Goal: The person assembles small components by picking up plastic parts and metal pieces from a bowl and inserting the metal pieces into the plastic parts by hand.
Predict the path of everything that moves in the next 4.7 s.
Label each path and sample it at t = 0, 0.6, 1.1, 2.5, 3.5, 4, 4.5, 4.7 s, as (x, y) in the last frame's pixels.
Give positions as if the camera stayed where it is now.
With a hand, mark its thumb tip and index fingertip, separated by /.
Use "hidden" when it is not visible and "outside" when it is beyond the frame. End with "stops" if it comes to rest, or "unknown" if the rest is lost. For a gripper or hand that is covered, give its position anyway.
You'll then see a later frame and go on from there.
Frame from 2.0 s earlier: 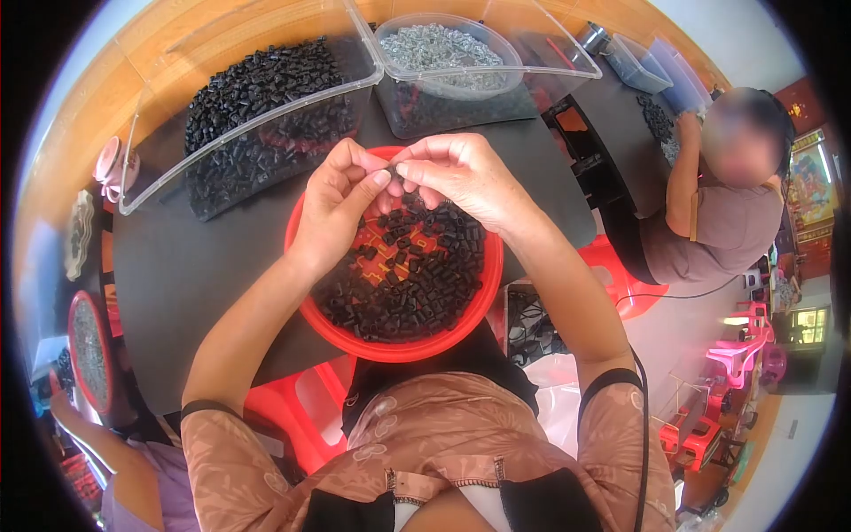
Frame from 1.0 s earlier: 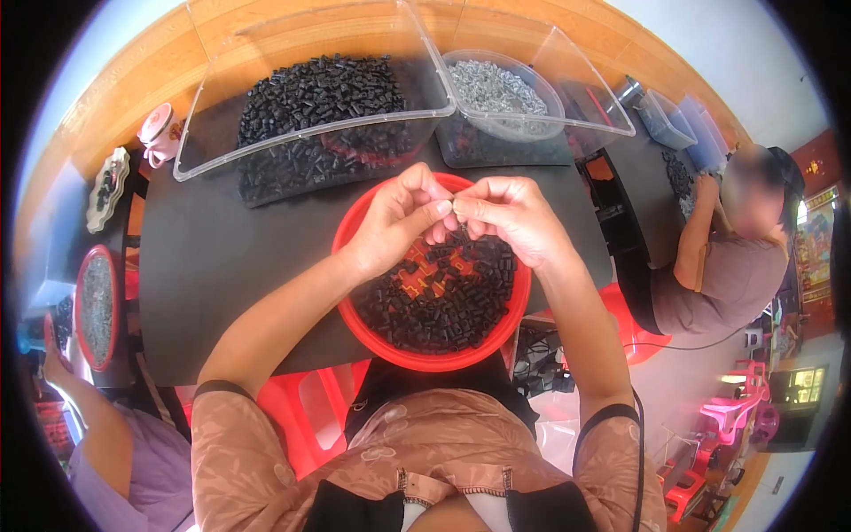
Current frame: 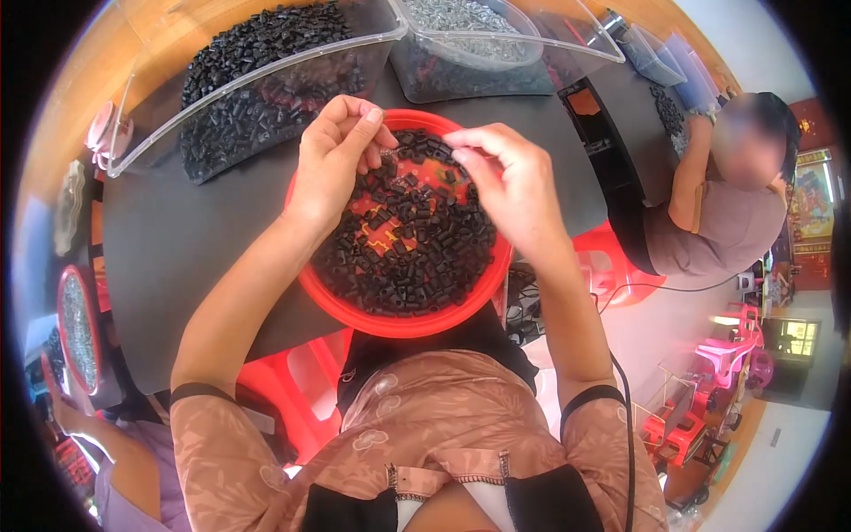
small black plastic part: (387, 162) (389, 165) (423, 160) hidden hidden hidden (422, 158) (450, 200)
small metal spring: hidden hidden (430, 157) hidden hidden (427, 160) (427, 166) (478, 157)
left hand: (377, 108)/(381, 121) (389, 122)/(390, 128) (422, 159)/(428, 146) (417, 156)/(411, 163) (412, 164)/(412, 156) (414, 165)/(408, 166) (411, 157)/(404, 169) (439, 182)/(431, 196)
right hand: (462, 151)/(456, 140) (434, 196)/(433, 185) (436, 164)/(434, 158) (429, 172)/(437, 165) (436, 162)/(435, 159) (437, 171)/(443, 161) (442, 178)/(448, 168) (486, 168)/(495, 159)

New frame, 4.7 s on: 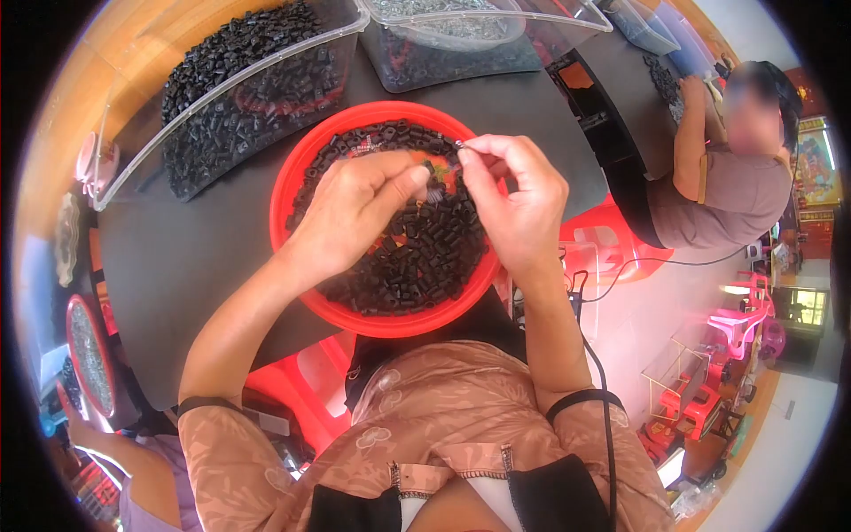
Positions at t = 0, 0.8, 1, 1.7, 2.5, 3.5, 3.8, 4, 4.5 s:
small metal spring: (459, 145) (463, 157) (458, 162) (434, 180) hidden hidden hidden hidden hidden
small black plastic part: hidden hidden hidden (421, 173) (417, 174) (401, 145) hidden hidden hidden
left hand: (419, 175)/(414, 190) (399, 193)/(405, 181) (399, 193)/(404, 180) (413, 179)/(419, 168) (412, 175)/(411, 164) (384, 139)/(400, 136) (386, 138)/(403, 143) (385, 138)/(400, 144) (393, 143)/(404, 150)
right hand: (469, 155)/(477, 145) (474, 168)/(481, 160) (470, 171)/(476, 163) (449, 189)/(454, 178) (426, 181)/(431, 175) (430, 153)/(435, 146) (416, 149)/(410, 135) (411, 151)/(410, 129) (426, 151)/(419, 126)

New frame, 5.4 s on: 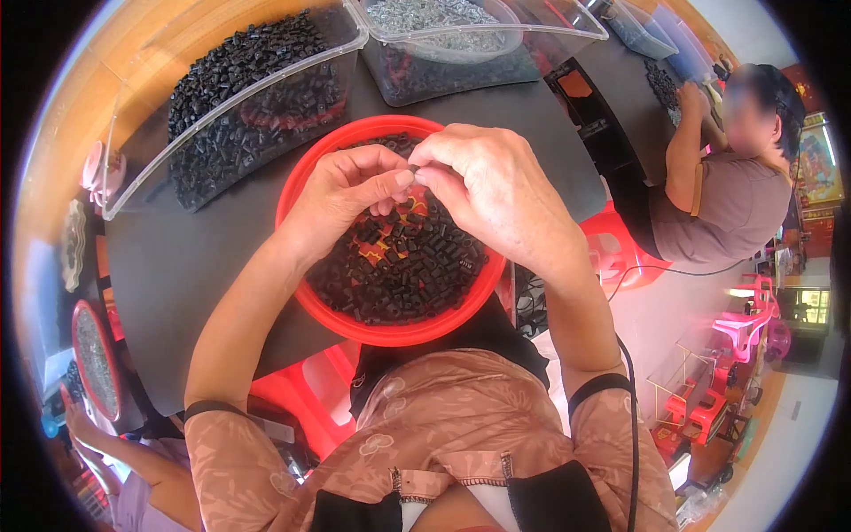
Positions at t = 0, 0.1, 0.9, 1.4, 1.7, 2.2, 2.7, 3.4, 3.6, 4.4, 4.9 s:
small black plastic part: (414, 170) (413, 167) (416, 177) (416, 175) (425, 186) (422, 184) (426, 184) (419, 180) (417, 176) (421, 170) (410, 172)
right hand: (432, 170)/(427, 160) (431, 171)/(430, 161) (429, 179)/(423, 177) (428, 192)/(446, 178) (445, 204)/(452, 193) (445, 206)/(452, 199) (457, 206)/(454, 200) (442, 203)/(444, 199) (447, 201)/(445, 199) (451, 189)/(448, 185) (422, 173)/(418, 174)

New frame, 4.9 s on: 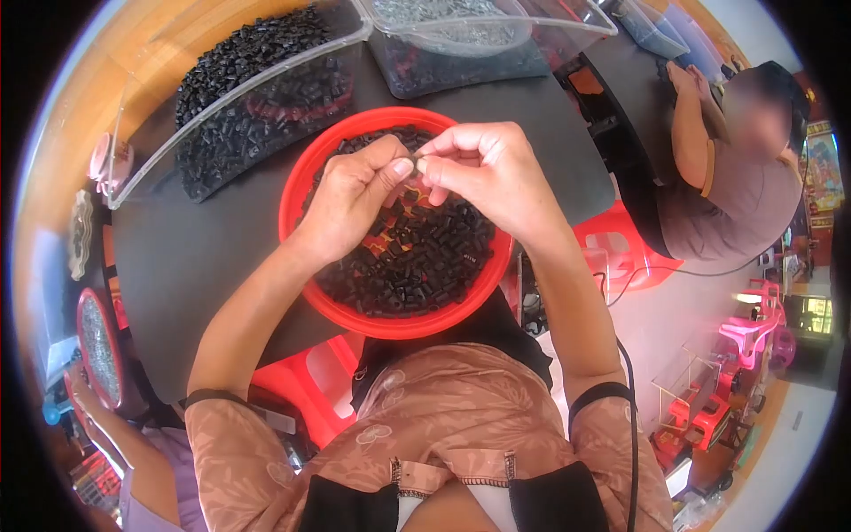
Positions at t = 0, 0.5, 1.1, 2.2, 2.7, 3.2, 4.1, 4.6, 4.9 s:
left hand: (409, 161)/(410, 181) (410, 164)/(407, 188) (407, 159)/(408, 185) (518, 408)/(519, 382) (610, 388)/(594, 389) (597, 382)/(587, 377) (476, 259)/(480, 251) (474, 256)/(470, 246) (446, 173)/(442, 180)
right hand: (426, 164)/(422, 166) (432, 172)/(427, 169) (426, 163)/(424, 163) outside outside outside (489, 419)/(481, 411) (530, 326)/(532, 315) (496, 154)/(489, 134)

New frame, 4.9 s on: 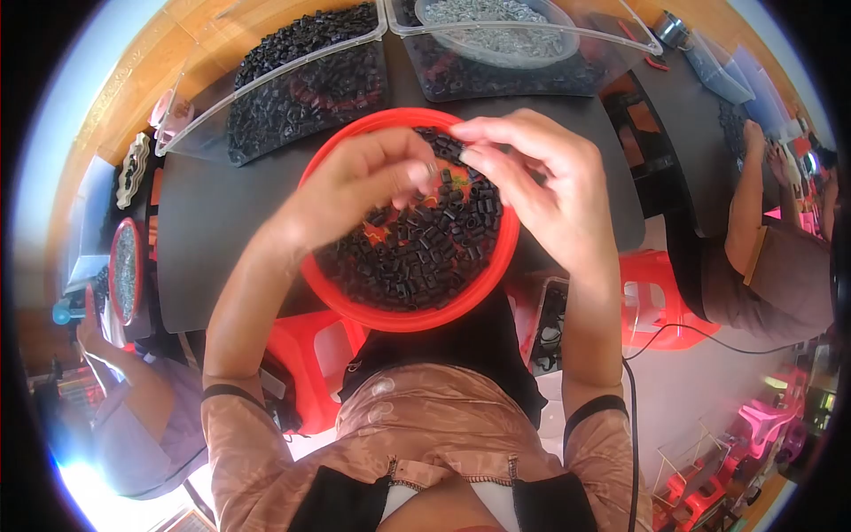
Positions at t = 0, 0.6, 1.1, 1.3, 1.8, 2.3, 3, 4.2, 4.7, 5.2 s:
small metal spring: (433, 173) (453, 146) (469, 124) (467, 122) (433, 80) outside hidden hidden hidden hidden
small black plastic part: hidden hidden hidden hidden (387, 101) outside outside hidden hidden hidden
left hand: (428, 172)/(429, 179) (406, 115)/(409, 134) (419, 173)/(425, 159) (418, 165)/(417, 150) (382, 98)/(386, 91) outside outside outside outside unknown
right hand: (476, 157)/(471, 135) (418, 113)/(416, 105) (475, 117)/(467, 130) (471, 111)/(466, 124) (441, 76)/(432, 81) outside outside (368, 218)/(352, 211) (426, 143)/(416, 139) (321, 270)/(296, 245)

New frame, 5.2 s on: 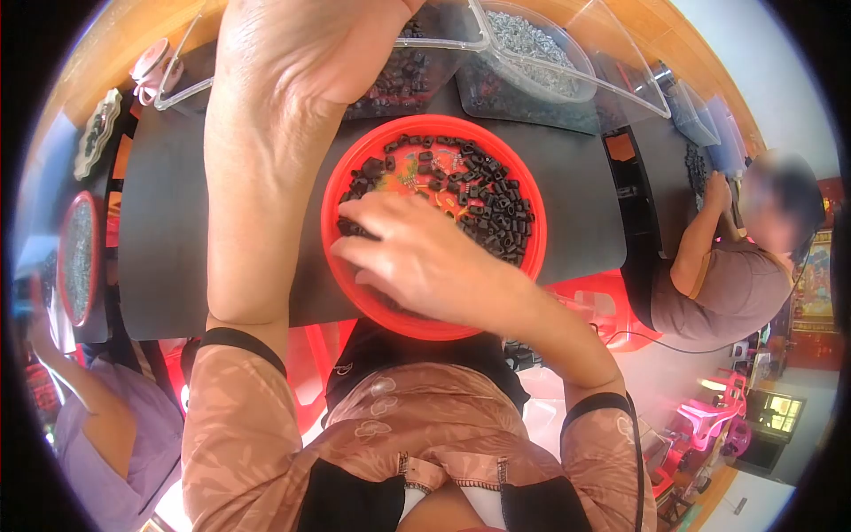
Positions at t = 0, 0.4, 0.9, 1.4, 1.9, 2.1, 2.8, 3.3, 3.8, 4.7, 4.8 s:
right hand: (369, 277)/(346, 246) (468, 197)/(461, 176) (467, 207)/(469, 204) (437, 219)/(447, 214) outside outside outside outside outside outside outside

